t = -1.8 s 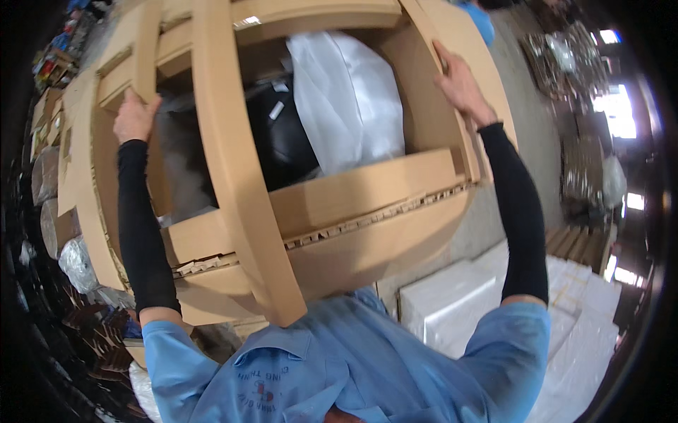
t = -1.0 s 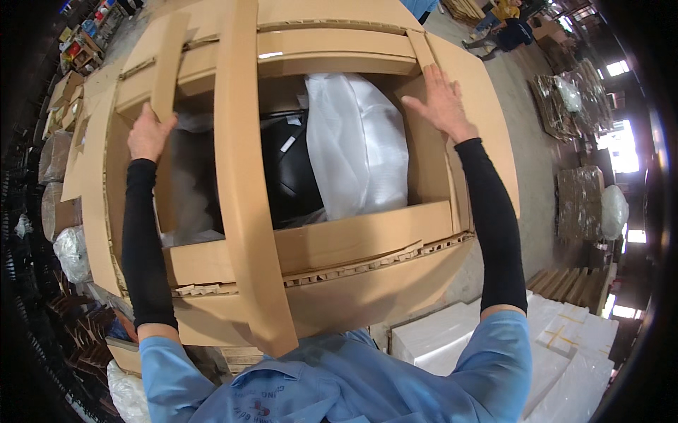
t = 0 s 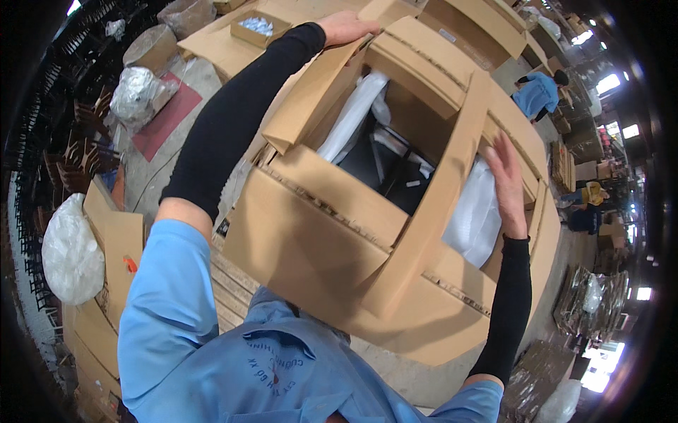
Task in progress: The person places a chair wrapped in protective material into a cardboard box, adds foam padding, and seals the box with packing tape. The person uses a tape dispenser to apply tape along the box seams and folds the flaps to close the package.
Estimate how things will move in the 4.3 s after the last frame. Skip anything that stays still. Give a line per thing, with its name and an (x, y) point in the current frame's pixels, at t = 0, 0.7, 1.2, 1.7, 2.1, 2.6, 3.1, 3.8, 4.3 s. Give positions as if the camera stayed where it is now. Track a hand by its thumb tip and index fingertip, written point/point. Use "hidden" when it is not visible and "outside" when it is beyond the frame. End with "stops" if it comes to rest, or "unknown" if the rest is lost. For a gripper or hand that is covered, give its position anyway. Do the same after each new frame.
short cardboard edge protector: (323, 79) (321, 106) (340, 92) (316, 88) (331, 88) stops
left hand: (377, 33)/(362, 37) (361, 80)/(348, 71) (374, 83)/(357, 48) (343, 68)/(358, 44) (405, 25)/outside (382, 40)/(378, 18) (371, 72)/(363, 48) (328, 128)/(327, 89) (218, 212)/(203, 179)
right hand: (490, 151)/(500, 133) (438, 187)/(462, 158) (533, 236)/(550, 232) (523, 232)/(538, 214) (525, 241)/(538, 221) (525, 237)/(538, 218) (513, 227)/(535, 214) (505, 182)/(518, 179) (439, 174)/(461, 157)

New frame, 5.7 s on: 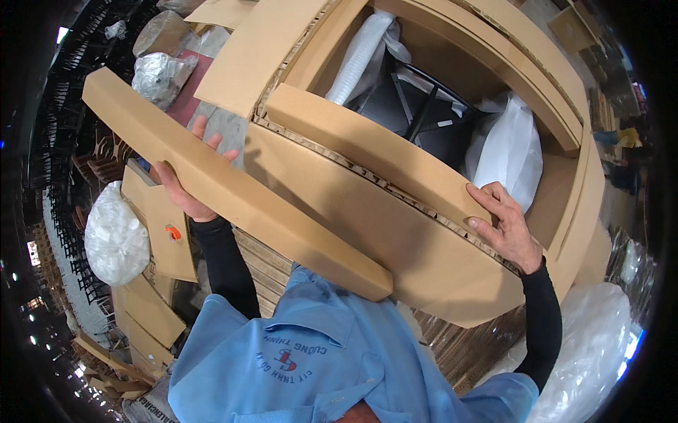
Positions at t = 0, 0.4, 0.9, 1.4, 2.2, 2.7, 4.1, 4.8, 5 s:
short cardboard edge protector: (323, 37) (323, 37) (323, 37) (323, 37) (323, 37) (323, 37) (323, 37) (323, 37) (339, 27)
long cardboard edge protector: (222, 188) (266, 159) (272, 151) (289, 144) (296, 148) (305, 152) (269, 149) (209, 149) (227, 125)
left hand: (152, 169)/(176, 122) (203, 81)/(246, 73) (221, 64)/(253, 65) (240, 84)/(284, 79) (258, 101)/(305, 80) (262, 89)/(307, 84) (229, 118)/(267, 91) (198, 161)/(220, 135) (217, 107)/(257, 90)
right hand: (472, 225)/(471, 189) (456, 211)/(464, 170) (496, 167)/(508, 136) (456, 136)/(485, 95) (432, 133)/(455, 112) (368, 158)/(396, 148) (366, 83)/(384, 52) (339, 127)/(361, 152) (315, 55)/(323, 70)

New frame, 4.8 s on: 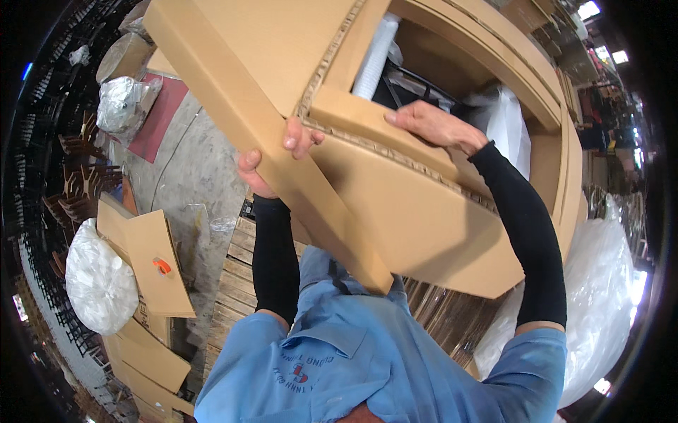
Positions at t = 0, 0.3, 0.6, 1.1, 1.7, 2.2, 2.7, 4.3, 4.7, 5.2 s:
short cardboard edge protector: (355, 42) (367, 26) (362, 29) (337, 28) stops
long cardboard edge protector: (265, 137) (307, 110) (316, 118) (285, 125) (269, 143) (264, 149) (397, 57) (501, 55) (521, 63) (522, 54)
left hand: (246, 155)/(275, 122) (285, 85)/(326, 72) (305, 64)/(331, 80) (280, 68)/(318, 56) (278, 70)/(308, 79) (268, 67)/(304, 71) outside (348, 35)/(357, 12) (471, 37)/(467, 19) (464, 26)/(462, 7)
right hand: (383, 117)/(399, 140) (344, 51)/(345, 68) (342, 53)/(340, 68) (394, 140)/(401, 113) (506, 197)/(515, 184) (519, 180)/(526, 165) (540, 179)/(549, 102) (497, 46)/(492, 38) (566, 72)/(567, 61) (567, 107)/(583, 105)

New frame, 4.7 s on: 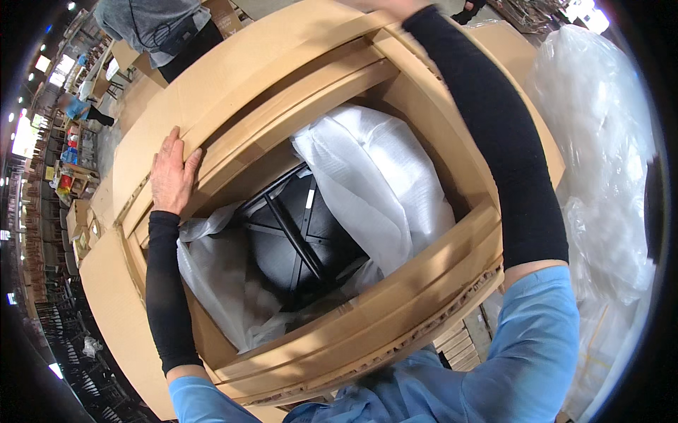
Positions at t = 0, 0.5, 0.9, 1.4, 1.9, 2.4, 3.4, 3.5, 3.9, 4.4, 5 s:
long cardboard edge protector: (249, 90) (238, 80) (253, 86) (249, 102) (195, 151) stops
left hand: (198, 153)/(180, 140) (182, 160)/(164, 142) (273, 61)/(278, 39) (311, 84)/(284, 58) (272, 60)/(247, 45) (129, 200)/(116, 200) (195, 344)/(177, 342) (247, 371)/(226, 370) (297, 403)/(277, 398) (392, 419)/(395, 418) outside/(362, 422)
right hand: (275, 17)/outside (345, 31)/outside (397, 80)/(383, 49) (386, 35)/(390, 1) (325, 39)/(325, 19) (331, 31)/(330, 21) (325, 31)/(318, 22) (315, 35)/(299, 21) (255, 106)/(244, 76) outside/(258, 416) (296, 419)/(289, 405)

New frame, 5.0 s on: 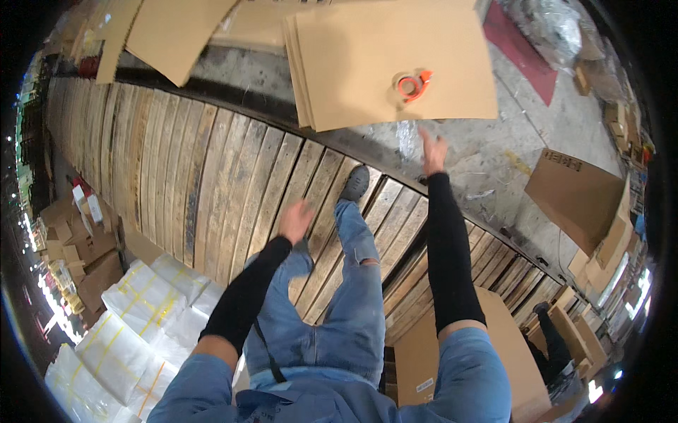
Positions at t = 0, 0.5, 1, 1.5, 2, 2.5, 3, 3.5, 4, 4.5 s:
large cardboard box: (477, 365) (477, 365) (477, 365) (477, 365) (477, 365) (488, 360) (466, 357) (462, 357) (456, 362) (460, 348)
flat cardboard sheet: (394, 63) (381, 82) (361, 80) (498, 145) outside outside outside outside outside (480, 411)
orange tape dispenser: (412, 86) (414, 91) (443, 131) (571, 305) outside outside outside outside outside outside
left hand: (312, 210)/(306, 203) (337, 138)/(326, 134) (302, 184)/(307, 177) (209, 272)/(228, 254) outside (505, 419)/(510, 416) (506, 420)/(510, 417) outside/(509, 418) outside outside/(530, 421)
right hand: (419, 128)/(434, 135) (412, 99)/(415, 106) (442, 137)/(437, 133) (566, 289)/(565, 276) outside outside outside outside outside outside

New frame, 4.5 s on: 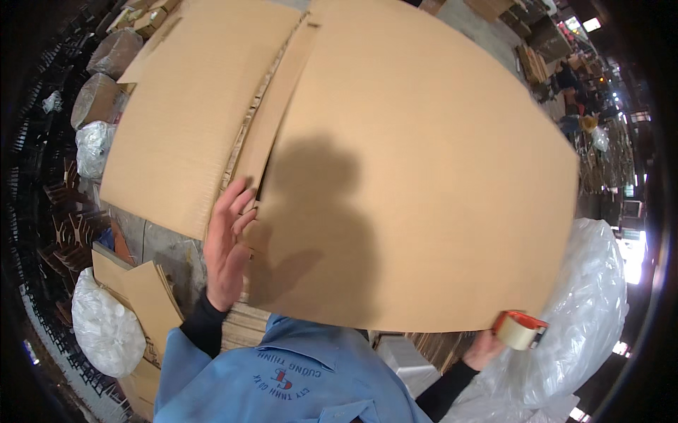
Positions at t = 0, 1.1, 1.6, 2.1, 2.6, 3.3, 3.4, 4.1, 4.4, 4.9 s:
large cardboard box: (249, 148) (249, 148) (249, 148) (249, 148) (249, 148) (249, 148) (249, 148) (412, 222) (401, 214) (391, 201)
flat cardboard sheet: (408, 174) (428, 172) (395, 178) (425, 199) (455, 201) (406, 222) stops
orange tape dispenser: (519, 330) (504, 337) (498, 172) (508, 169) (538, 194) (550, 248) (538, 304) (494, 348) (493, 342) (529, 203)
left hand: (257, 238)/(244, 189) (294, 105)/(299, 64) (381, 60)/(360, 42) (451, 116)/(445, 95) (505, 201)/(501, 176) (513, 207)/(514, 182) (513, 201)/(514, 178) (542, 124)/(546, 112) (480, 241)/(480, 221) (480, 226)/(477, 213)
right hand: (505, 317)/(516, 310) (507, 325)/(505, 311) (497, 164)/(497, 149) (512, 172)/(514, 158) (541, 199)/(543, 196) (545, 256)/(550, 249) (539, 309)/(542, 304) (498, 343)/(498, 330) (494, 334)/(496, 317) (523, 210)/(528, 206)

